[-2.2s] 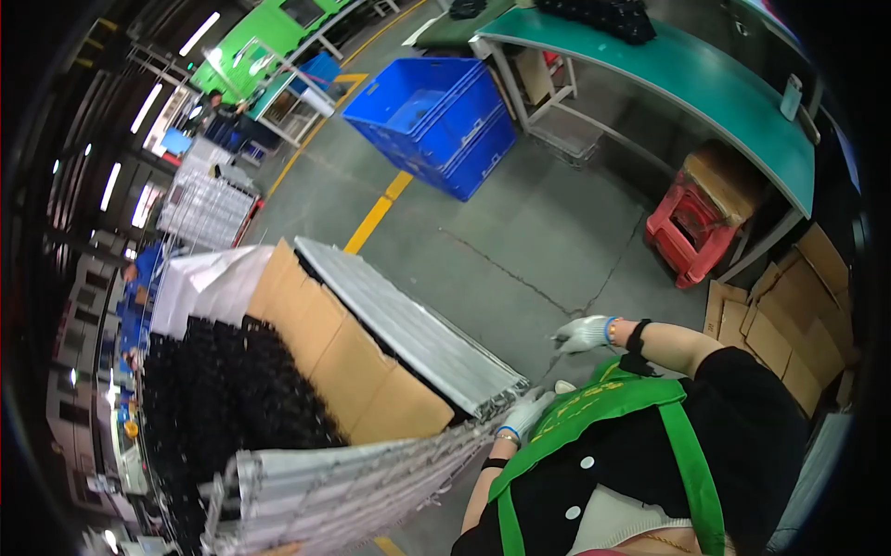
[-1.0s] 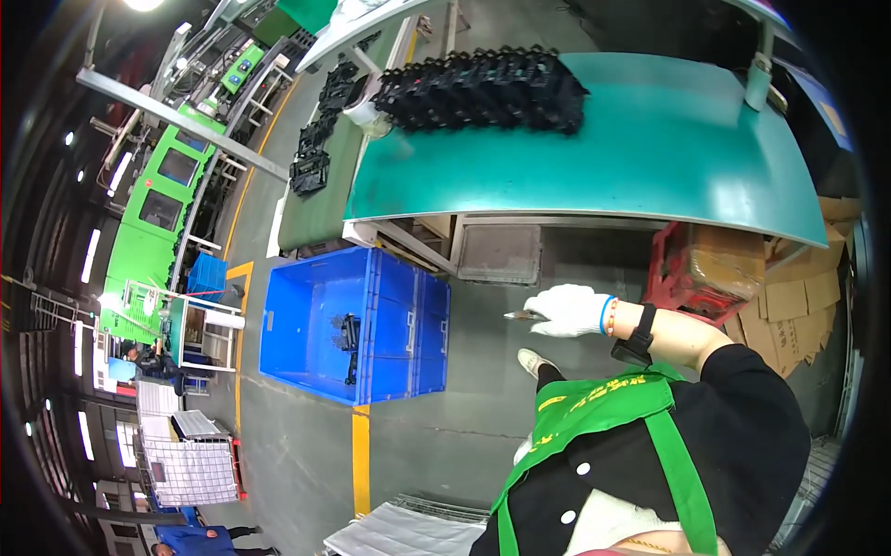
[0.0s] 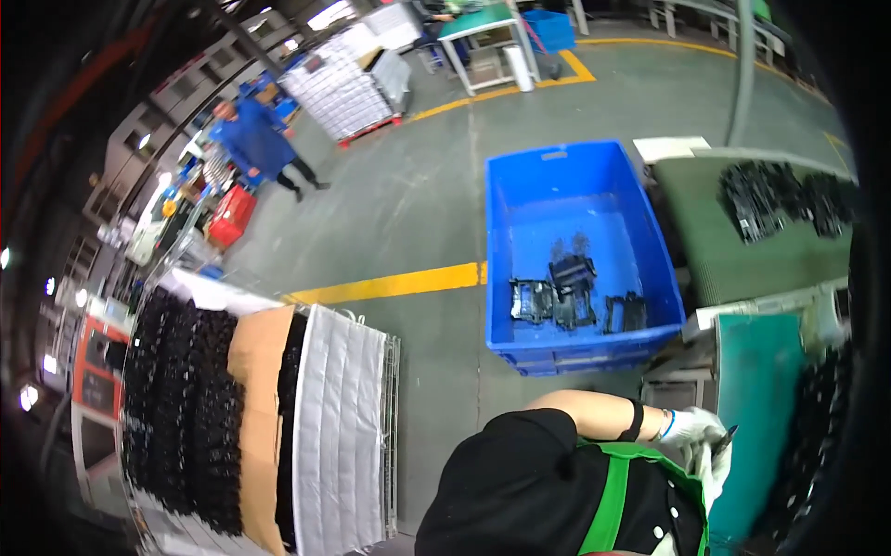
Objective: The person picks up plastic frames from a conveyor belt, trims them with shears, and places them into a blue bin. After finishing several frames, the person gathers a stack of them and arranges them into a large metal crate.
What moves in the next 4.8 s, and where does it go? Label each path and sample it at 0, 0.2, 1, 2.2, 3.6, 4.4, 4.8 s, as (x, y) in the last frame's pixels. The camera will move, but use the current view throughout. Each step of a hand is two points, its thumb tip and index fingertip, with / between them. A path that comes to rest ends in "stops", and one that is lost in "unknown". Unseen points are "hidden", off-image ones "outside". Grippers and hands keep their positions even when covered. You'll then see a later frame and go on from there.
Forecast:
small metal shears: (727, 438) (760, 385) hidden (755, 429) (731, 551) (753, 523) (751, 526)
black plastic frame: (752, 203) (752, 203) (756, 214) (754, 293) (727, 484) (737, 478) (739, 480)
left hand: (718, 439)/(708, 452) (748, 382)/(755, 405) (755, 252)/(758, 238) (790, 301)/(774, 291) (755, 459)/(762, 473) (766, 456)/(764, 478) (766, 459)/(763, 482)
right hand: (710, 447)/(716, 436) (729, 398)/(727, 389) (738, 418)/(748, 410) (754, 412)/(759, 409) outside/(735, 549) (745, 539)/(757, 522) (738, 543)/(748, 526)

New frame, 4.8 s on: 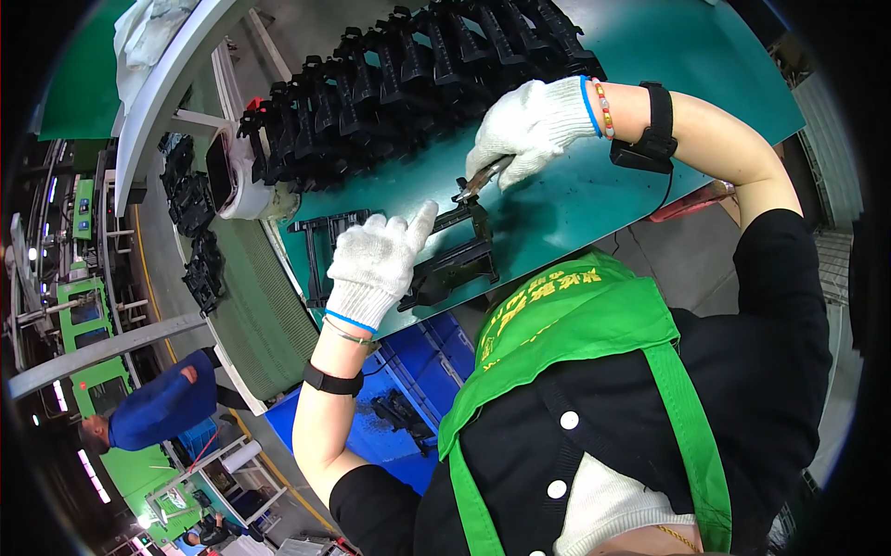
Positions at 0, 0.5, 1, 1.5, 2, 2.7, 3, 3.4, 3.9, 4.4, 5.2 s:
small metal shears: (482, 178) (477, 134) (460, 197) (506, 165) (530, 258) (677, 154) (710, 128) hidden hidden hidden hidden
black plastic frame: (445, 254) (396, 253) (373, 247) (415, 241) (501, 207) (718, 146) (677, 89) (601, 43) (569, 40) hidden hidden
black plastic frame: (326, 253) (326, 253) (326, 253) (326, 253) (319, 243) (697, 93) (630, 33) outside hidden hidden hidden
left hand: (400, 241)/(425, 206) (376, 273)/(364, 252) (379, 286)/(374, 272) (396, 268)/(397, 264) (376, 252)/(373, 244) (615, 144)/(621, 96) (612, 32)/(615, 22) (592, 57)/(577, 58) (452, 260)/(446, 251) (396, 398)/(394, 393) (395, 386)/(384, 397)
right hand: (512, 185)/(484, 178) (483, 144)/(459, 126) (464, 208)/(447, 183) (499, 188)/(487, 159) (551, 257)/(531, 240) (708, 195)/(717, 181) (680, 135)/(688, 119) (629, 100)/(625, 62) (606, 108)/(591, 77) (403, 275)/(375, 280) (399, 250)/(381, 252)

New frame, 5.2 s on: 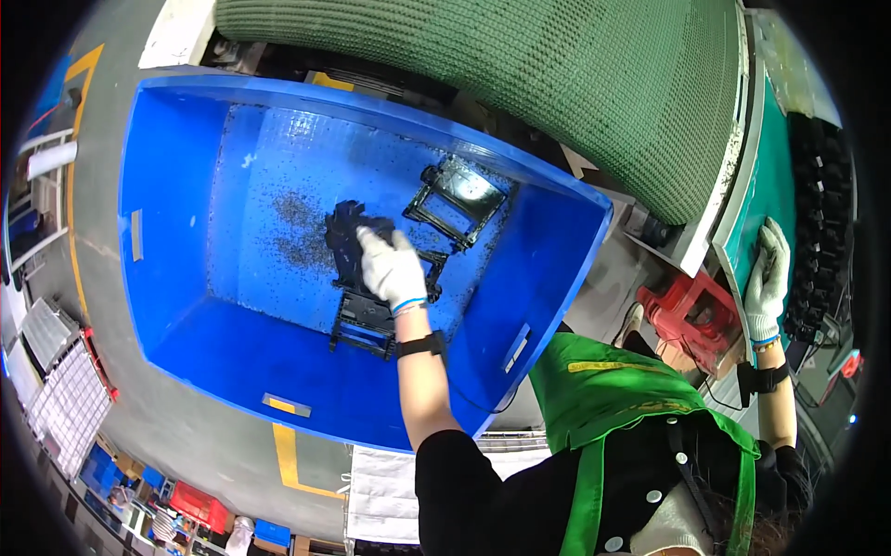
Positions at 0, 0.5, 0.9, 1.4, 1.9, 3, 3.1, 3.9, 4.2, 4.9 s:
small metal shears: hidden hidden hidden hidden hidden (765, 360) (775, 346) (778, 222) (812, 240) (794, 205)
black plastic frame: (356, 239) (388, 233) (362, 259) (795, 376) (761, 294) (740, 205) (735, 201) (730, 200) (799, 254) (784, 206)
black plastic frame: (457, 200) (457, 213) (515, 263) (764, 343) (785, 354) (795, 310) stops
left hand: (396, 232)/(354, 229) (432, 227)/(388, 218) (416, 259)/(345, 234) (739, 397)/(773, 366) (752, 309)/(748, 304) (750, 197)/(746, 159) (743, 193)/(737, 155) (733, 194)/(718, 158) (809, 254)/(802, 213) (771, 243)/(776, 190)
right hand: (766, 250)/(764, 229) (758, 250)/(755, 224) (745, 248)/(751, 212) (752, 327)/(772, 284) (751, 362)/(760, 356) (759, 382)/(761, 366) (767, 367)/(773, 352) (773, 258)/(773, 242) (803, 265)/(810, 245) (785, 230)/(780, 221)

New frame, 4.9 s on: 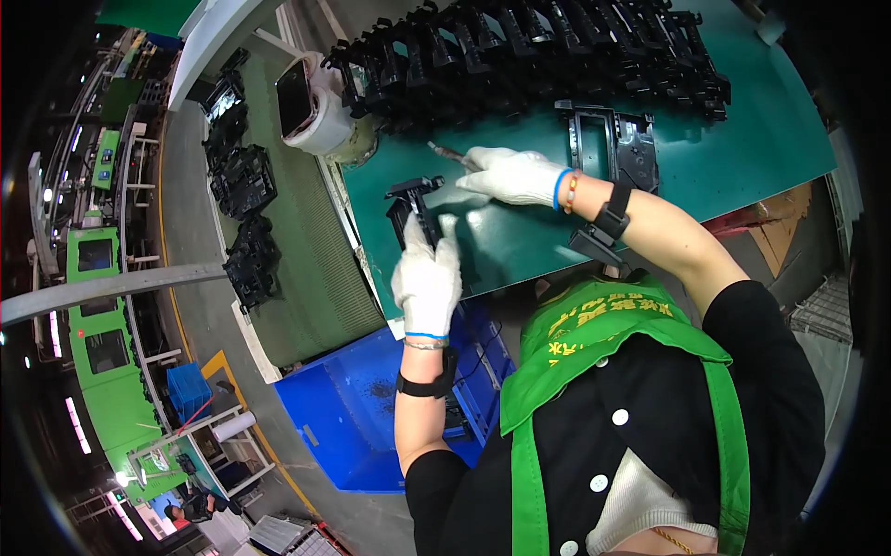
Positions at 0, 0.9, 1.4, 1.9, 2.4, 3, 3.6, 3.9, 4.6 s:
small metal shears: (451, 156) (528, 198) (515, 202) (565, 203) (702, 245) (779, 170) (748, 122) (686, 163) (605, 185)
black plastic frame: (415, 215) (382, 236) (419, 232) (443, 241) (569, 235) (722, 73) (704, 56) (704, 56) hidden
black plastic frame: (613, 149) (613, 149) (613, 149) (613, 149) (696, 189) (767, 129) (730, 81) (726, 77) hidden
left hand: (443, 239)/(408, 215) (363, 277)/(382, 276) (383, 268)/(409, 267) (403, 262)/(420, 263) (566, 241)/(559, 210) (729, 71)/(714, 64) (698, 86)/(679, 58) (643, 66)/(608, 28) (647, 45)/(591, 17)
right hand: (462, 189)/(474, 172) (531, 229)/(540, 201) (529, 218)/(532, 186) (582, 224)/(580, 193) (701, 253)/(702, 224) (757, 169)/(767, 157) (740, 138)/(743, 111) (695, 179)/(689, 162) (741, 111)/(748, 122)

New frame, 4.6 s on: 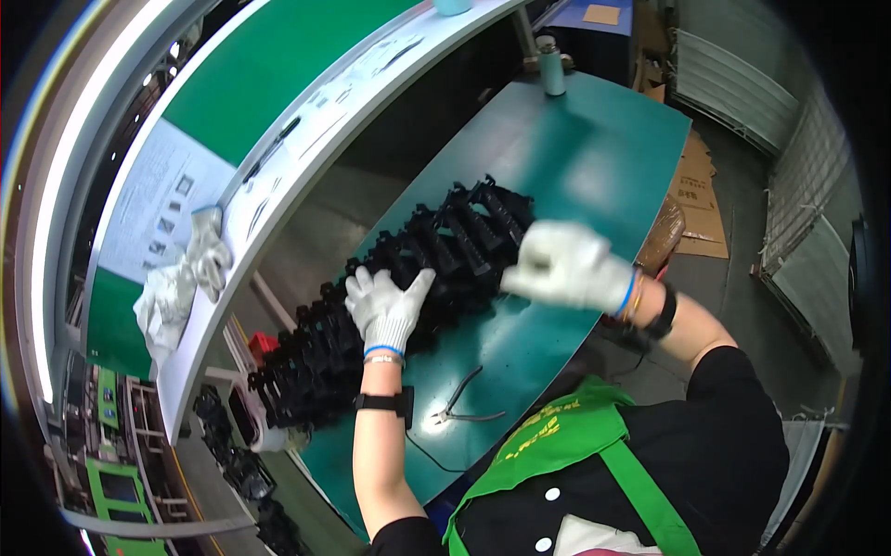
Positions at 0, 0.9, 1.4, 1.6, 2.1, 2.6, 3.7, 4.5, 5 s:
stack of black plastic frames: (466, 247) (469, 251) (461, 258) (471, 253) (464, 255) (472, 249) (475, 255) (502, 258) (636, 381)
left hand: (428, 278)/(386, 278) (443, 269)/(402, 278) (444, 276)/(403, 280) (438, 270)/(388, 255) (414, 266)/(407, 271) (423, 257)/(428, 258) (430, 267)/(438, 267) (450, 294)/(446, 287) (567, 378)/(564, 363)
right hand: (509, 287)/(534, 273) (480, 231)/(507, 210) (475, 233)/(501, 207) (487, 225)/(517, 203) (494, 218)/(519, 215) (502, 215)/(520, 218) (494, 221)/(511, 223) (532, 229)/(526, 226) (663, 374)/(672, 362)

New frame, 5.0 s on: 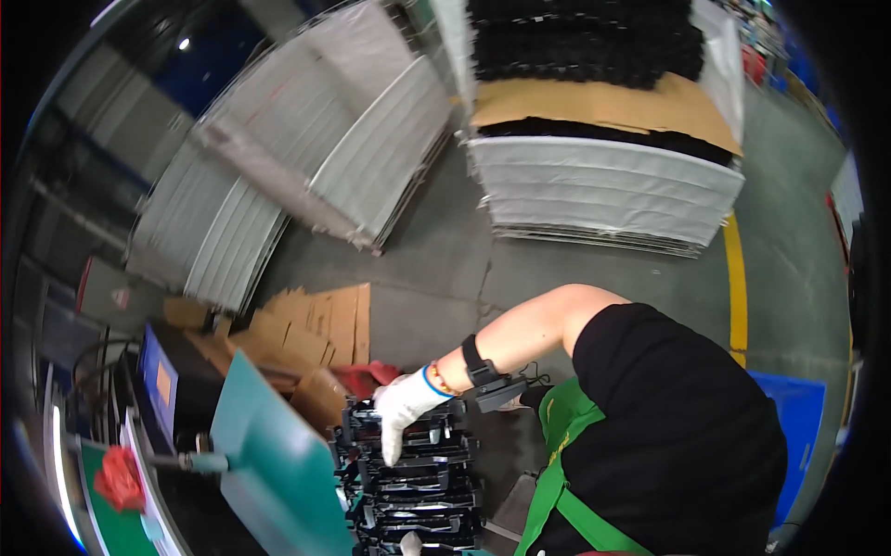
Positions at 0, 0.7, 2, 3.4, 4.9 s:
stack of black plastic frames: (411, 480) (632, 257) (677, 183) (699, 106) (675, 87)
left hand: (413, 537)/(415, 527) (600, 276)/(591, 269) (655, 174)/(654, 182) (685, 89)/(683, 95) (651, 68)/(635, 76)
right hand: (395, 462)/(397, 438) (654, 240)/(646, 248) (695, 175)/(695, 186) (718, 107)/(715, 109) (689, 71)/(705, 92)

